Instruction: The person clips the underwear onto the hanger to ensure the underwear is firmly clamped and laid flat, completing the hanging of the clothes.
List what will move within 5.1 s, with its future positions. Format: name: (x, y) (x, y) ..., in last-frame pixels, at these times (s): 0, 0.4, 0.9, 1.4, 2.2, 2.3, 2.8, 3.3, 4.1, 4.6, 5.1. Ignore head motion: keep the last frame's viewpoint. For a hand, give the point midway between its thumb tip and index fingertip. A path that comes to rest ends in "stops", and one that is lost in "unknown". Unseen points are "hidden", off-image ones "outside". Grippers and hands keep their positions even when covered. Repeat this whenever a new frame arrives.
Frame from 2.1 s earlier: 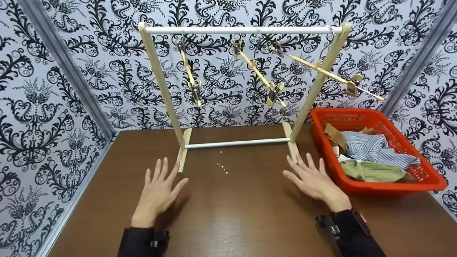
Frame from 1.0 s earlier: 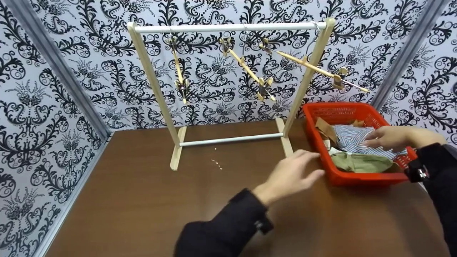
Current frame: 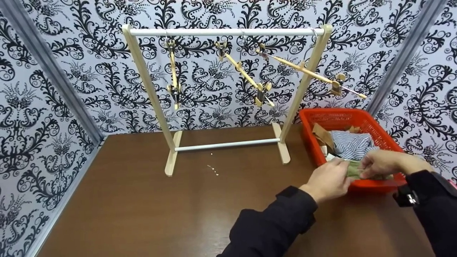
green underwear with white waistband: (354, 169) (357, 160) (329, 151) (270, 164) (240, 166) (247, 181) (245, 206) (244, 203) (245, 202) (244, 200) (246, 198)
left hand: (351, 175) (347, 155) (313, 140) (266, 134) (203, 162) (211, 183) (211, 182) (215, 184) (212, 180) (213, 174) (215, 162)
right hand: (363, 180) (353, 154) (339, 140) (297, 178) (281, 155) (280, 171) (284, 189) (279, 190) (275, 169) (278, 163) (281, 165)

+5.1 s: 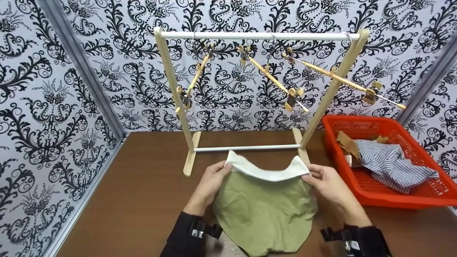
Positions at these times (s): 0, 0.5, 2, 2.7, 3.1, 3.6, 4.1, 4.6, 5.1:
green underwear with white waistband: (265, 204) (268, 197) (267, 210) (261, 194) (261, 183) (256, 191) (252, 197) stops
left hand: (235, 165) (245, 166) (261, 214) (222, 162) (202, 157) (201, 156) (211, 167) (211, 168) (221, 169)
right hand: (302, 173) (305, 171) (283, 219) (304, 165) (319, 157) (310, 159) (296, 169) (295, 172) (287, 172)

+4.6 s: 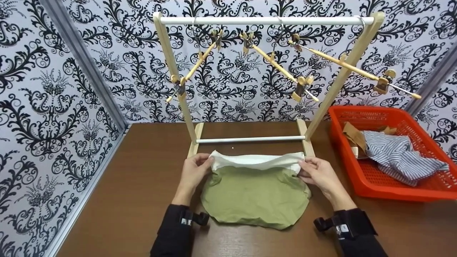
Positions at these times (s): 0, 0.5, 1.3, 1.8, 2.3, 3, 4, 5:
green underwear with white waistband: (256, 190) (256, 189) (256, 194) (258, 195) (259, 198) (259, 200) (260, 201) (256, 208)
left hand: (214, 160) (224, 161) (229, 203) (248, 209) (246, 188) (234, 183) (236, 184) (205, 130)
right hand: (300, 164) (292, 164) (284, 212) (277, 209) (281, 186) (283, 187) (281, 187) (263, 157)

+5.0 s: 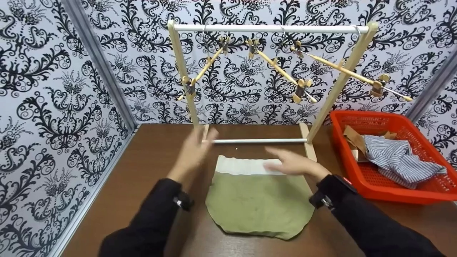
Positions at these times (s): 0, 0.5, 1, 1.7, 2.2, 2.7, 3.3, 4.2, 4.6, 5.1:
wooden clip hanger: (208, 66) (208, 66) (210, 65) (202, 65) (206, 77) (237, 99) (254, 138) (249, 167) (249, 172) (248, 167)
left hand: (211, 129) (177, 95) (189, 94) (199, 103) (209, 126) (191, 122) (211, 128) (214, 130) (220, 136) (218, 135)
right hand: (266, 157) (228, 86) (206, 71) (195, 72) (206, 89) (242, 114) (259, 153) (262, 179) (262, 182) (265, 178)

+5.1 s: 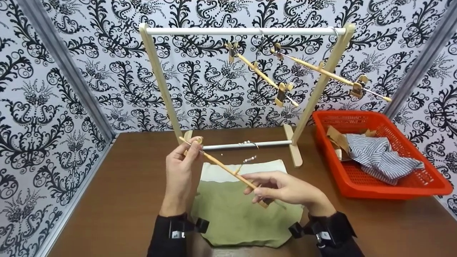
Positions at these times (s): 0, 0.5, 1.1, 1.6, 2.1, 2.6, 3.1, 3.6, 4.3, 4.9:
wooden clip hanger: (234, 174) (222, 151) (231, 150) (246, 145) (248, 143) (248, 145) (245, 154) (244, 159) stops
left hand: (201, 143) (179, 139) (188, 140) (202, 143) (202, 145) (210, 153) (212, 160) (213, 162) (217, 168) (215, 168)
right hand: (251, 186) (275, 156) (270, 158) (286, 145) (289, 144) (286, 148) (278, 156) (276, 161) stops

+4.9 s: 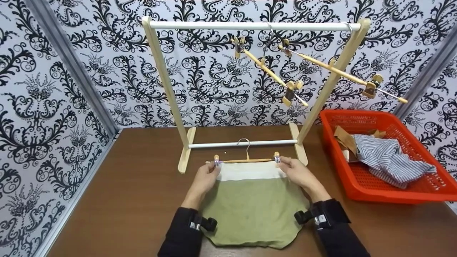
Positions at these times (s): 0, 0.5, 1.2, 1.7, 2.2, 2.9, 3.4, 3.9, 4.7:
green underwear with white waistband: (252, 203) (252, 203) (252, 203) (252, 203) (252, 203) (237, 205) (237, 205) (242, 204) (245, 205)
left hand: (219, 166) (215, 167) (209, 165) (210, 167) (212, 166) (212, 167) (211, 167) (214, 170) (216, 166)
right hand: (280, 163) (279, 164) (253, 158) (228, 158) (225, 164) (217, 163) (217, 164) (219, 164) (218, 155)

